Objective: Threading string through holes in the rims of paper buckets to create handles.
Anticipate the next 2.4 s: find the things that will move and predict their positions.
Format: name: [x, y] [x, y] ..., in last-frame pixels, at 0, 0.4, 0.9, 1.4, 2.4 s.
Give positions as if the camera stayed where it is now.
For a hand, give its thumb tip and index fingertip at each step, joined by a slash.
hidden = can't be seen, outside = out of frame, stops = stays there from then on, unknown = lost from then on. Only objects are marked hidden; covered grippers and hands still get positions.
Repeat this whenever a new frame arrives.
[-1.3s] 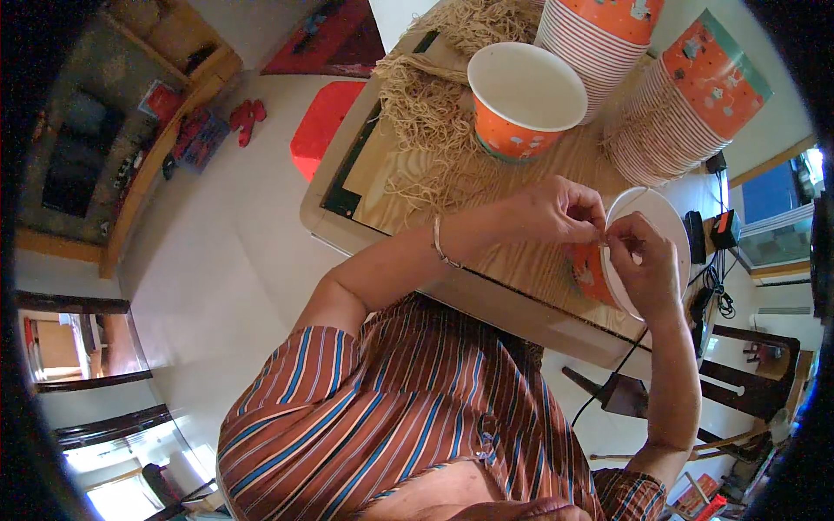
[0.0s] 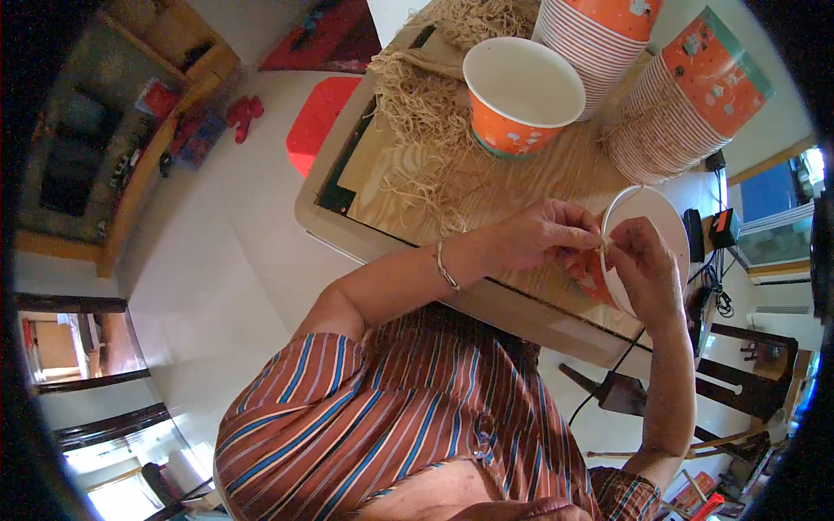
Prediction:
right hand: [612, 251]/[616, 236] [610, 252]/[613, 241] [615, 254]/[615, 250] [618, 251]/[613, 253] [606, 255]/[616, 237]

